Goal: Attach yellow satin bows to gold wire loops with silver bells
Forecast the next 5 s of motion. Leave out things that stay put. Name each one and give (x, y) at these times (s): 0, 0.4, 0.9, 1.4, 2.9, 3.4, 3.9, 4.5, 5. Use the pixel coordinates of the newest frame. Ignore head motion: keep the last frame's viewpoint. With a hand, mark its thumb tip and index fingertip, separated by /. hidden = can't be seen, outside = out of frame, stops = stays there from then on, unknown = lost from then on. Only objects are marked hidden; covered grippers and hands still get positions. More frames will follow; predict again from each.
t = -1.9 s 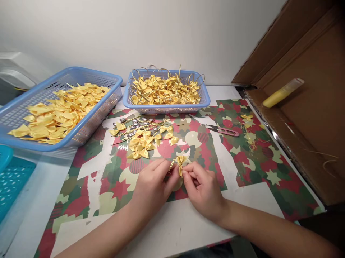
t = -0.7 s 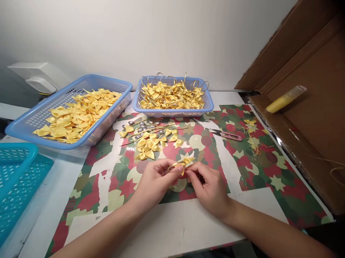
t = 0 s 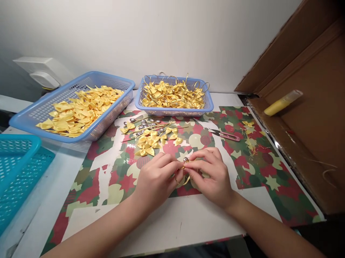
yellow satin bow with gold loop and bell: (185, 168) (185, 166) (181, 162) (170, 162) (178, 164) (178, 162) (195, 168) (186, 138) (181, 140)
sewing needle with thread: hidden hidden (196, 159) hidden (271, 38) (274, 34) (268, 36) hidden hidden
left hand: (181, 167)/(183, 169) (177, 166)/(179, 170) (172, 160)/(172, 165) (167, 157)/(168, 162) (174, 165)/(172, 170) (170, 165)/(170, 170) (173, 169)/(189, 140) (189, 113)/(196, 118) (187, 116)/(179, 134)
right hand: (189, 164)/(184, 169) (203, 163)/(200, 167) (202, 151)/(201, 155) (187, 159)/(186, 161) (267, 31)/(255, 58) (265, 33)/(255, 61) (256, 47)/(230, 72) (198, 106)/(191, 113) (188, 115)/(186, 118)

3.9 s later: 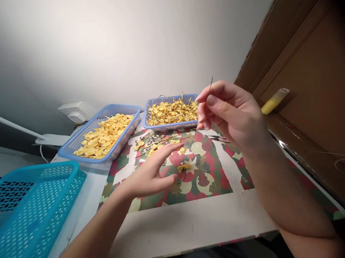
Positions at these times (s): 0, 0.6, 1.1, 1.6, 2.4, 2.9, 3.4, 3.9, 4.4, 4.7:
yellow satin bow with gold loop and bell: (184, 168) (182, 148) (182, 149) (179, 148) (188, 148) (198, 149) (199, 157) (201, 151) stops
sewing needle with thread: (211, 85) hidden hidden hidden (185, 135) hidden hidden hidden hidden hidden
left hand: (178, 175)/(188, 149) (183, 128)/(191, 130) (183, 129)/(179, 145) (181, 132)/(183, 146) (187, 141)/(194, 144) (196, 160)/(198, 159) (198, 166)/(197, 163) (196, 158)/(195, 159) (200, 134)/(198, 134) (213, 130)/(209, 135)
right hand: (204, 92)/(198, 103) (187, 123)/(184, 128) (185, 128)/(184, 131) (180, 134)/(172, 135) (196, 135)/(194, 141) (211, 125)/(210, 130) (212, 128)/(209, 132) (214, 128)/(210, 131) (217, 122)/(214, 125) (213, 123)/(210, 127)

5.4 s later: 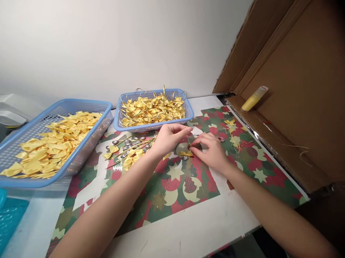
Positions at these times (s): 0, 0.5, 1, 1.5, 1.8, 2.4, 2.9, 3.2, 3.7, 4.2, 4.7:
left hand: (194, 129)/(192, 134) (193, 127)/(192, 134) (196, 128)/(195, 134) (194, 129)/(193, 137) (191, 126)/(190, 134) (184, 118)/(184, 125) (191, 121)/(190, 127) (192, 121)/(193, 127) (195, 121)/(195, 126) (186, 112)/(187, 119) (179, 105)/(180, 111)
right hand: (192, 147)/(193, 149) (193, 148)/(192, 146) (190, 141)/(189, 142) (193, 142)/(189, 144) (191, 146)/(188, 149) (195, 150)/(192, 154) (190, 146)/(187, 145) (188, 145)/(186, 147) (187, 145)/(186, 147) (190, 148)/(188, 150) (190, 148)/(188, 151)

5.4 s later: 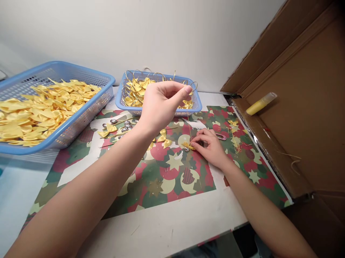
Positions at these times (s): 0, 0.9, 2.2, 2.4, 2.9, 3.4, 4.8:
yellow satin bow with gold loop and bell: (188, 146) (188, 148) (186, 148) (187, 149) (186, 151) (183, 155) (177, 158)
left hand: (196, 87)/(192, 95) (201, 86)/(194, 97) (191, 81)/(191, 92) (194, 81)/(191, 91) (142, 162)/(133, 178) (168, 166)/(160, 164) (174, 163)/(178, 158)
right hand: (192, 142)/(191, 145) (193, 144)/(192, 146) (192, 148)/(192, 151) (191, 147)/(193, 151) (193, 150)/(194, 153) (193, 151)/(187, 142) (184, 158)/(186, 168)

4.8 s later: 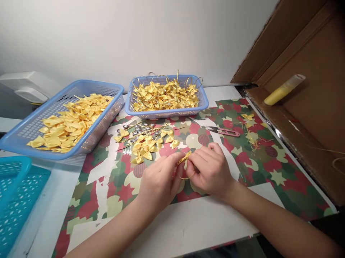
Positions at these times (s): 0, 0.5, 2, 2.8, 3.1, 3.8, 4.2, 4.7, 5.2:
yellow satin bow with gold loop and bell: (184, 159) (186, 160) (183, 162) (185, 161) (185, 160) (183, 160) (182, 161) (184, 169) (189, 172)
pink-handled thread snips: (223, 130) (223, 130) (228, 162) (203, 165) (204, 165) (209, 160) (209, 141) stops
left hand: (181, 164)/(184, 159) (181, 162)/(178, 163) (181, 161)/(176, 179) (180, 167)/(183, 173) (180, 168)/(184, 173) (178, 163)/(177, 178) (176, 159)/(175, 172) (181, 166)/(173, 173) (180, 176)/(193, 183)
right hand: (191, 158)/(193, 168) (195, 160)/(200, 172) (226, 158)/(220, 163) (207, 168)/(205, 169) (205, 168)/(204, 170) (211, 162)/(210, 164) (206, 143)/(207, 140) (205, 144)/(208, 138) (207, 142)/(209, 141)

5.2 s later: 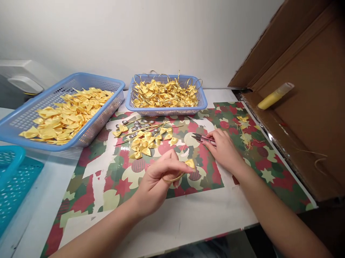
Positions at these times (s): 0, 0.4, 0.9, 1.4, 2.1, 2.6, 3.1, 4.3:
yellow satin bow with gold loop and bell: (188, 166) (188, 160) (182, 155) (179, 152) (180, 153) (180, 155) (182, 161) (183, 159)
pink-handled thread snips: (205, 139) (207, 140) (209, 136) (194, 158) (194, 158) (202, 155) (200, 161) (203, 158)
left hand: (179, 169)/(192, 175) (182, 163)/(183, 166) (180, 163)/(182, 162) (176, 163)/(179, 162) (177, 163)/(180, 163) (179, 157)/(173, 159) (184, 163)/(180, 162) (181, 163)/(179, 164)
right hand: (204, 141)/(206, 140) (206, 140)/(208, 142) (206, 140)/(209, 141) (193, 160)/(190, 160) (193, 159)/(192, 163) (202, 157)/(199, 157) (200, 163)/(196, 158) (205, 162)/(200, 158)

